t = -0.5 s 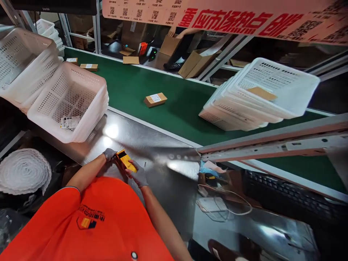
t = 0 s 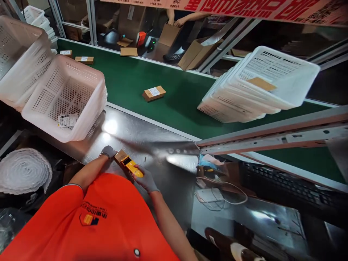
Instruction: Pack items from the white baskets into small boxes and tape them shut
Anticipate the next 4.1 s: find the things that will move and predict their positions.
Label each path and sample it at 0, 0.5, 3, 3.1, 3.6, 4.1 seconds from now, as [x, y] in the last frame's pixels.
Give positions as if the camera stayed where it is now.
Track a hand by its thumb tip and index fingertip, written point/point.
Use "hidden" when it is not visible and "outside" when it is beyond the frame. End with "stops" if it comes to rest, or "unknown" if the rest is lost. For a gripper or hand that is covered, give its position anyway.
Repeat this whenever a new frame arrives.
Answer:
small brown cardboard box: [121, 159] [122, 158] [124, 153] [121, 153] [128, 163] [130, 162]
yellow tape dispenser with tape roll: hidden [135, 168] [163, 172] stops
white shipping label: [67, 121] [67, 121] hidden [107, 134] [120, 143] [123, 143]

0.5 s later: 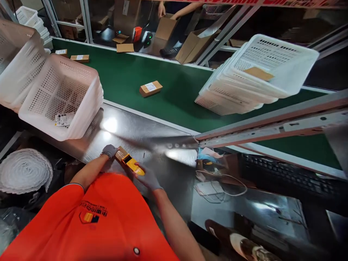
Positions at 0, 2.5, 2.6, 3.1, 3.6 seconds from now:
small brown cardboard box: [121, 156] [122, 150] [119, 150] [125, 159] [128, 158]
yellow tape dispenser with tape roll: [133, 165] [161, 167] stops
white shipping label: [64, 120] hidden [104, 132] [118, 140] [120, 141]
right hand: [135, 175]/[134, 167] [129, 145]/[126, 146] [123, 145]/[118, 146] [129, 151]/[122, 153] [132, 152]/[126, 153]

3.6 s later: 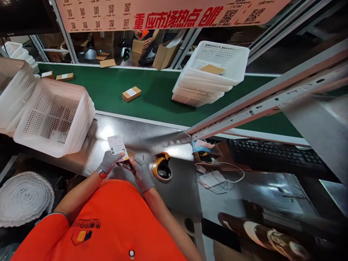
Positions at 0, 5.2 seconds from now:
white shipping label: [117, 148] [126, 159]
left hand: [127, 153]/[124, 154] [129, 161]/[131, 154]
right hand: [129, 157]/[124, 159] [136, 173]/[136, 180]

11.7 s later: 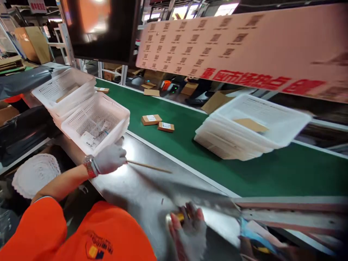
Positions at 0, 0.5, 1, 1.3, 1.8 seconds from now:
small brown cardboard box: [148, 166] [146, 202] [148, 197] [143, 197] [145, 199]
left hand: [123, 161]/[121, 163] [140, 183]/[133, 174] [145, 196]/[143, 181] [140, 200]/[142, 184] [141, 201]/[138, 188]

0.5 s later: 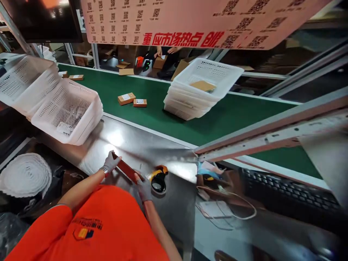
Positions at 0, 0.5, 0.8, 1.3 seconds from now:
left hand: [120, 156]/[114, 151] [125, 165]/[124, 154] [122, 170]/[123, 157] [123, 171]/[121, 162]

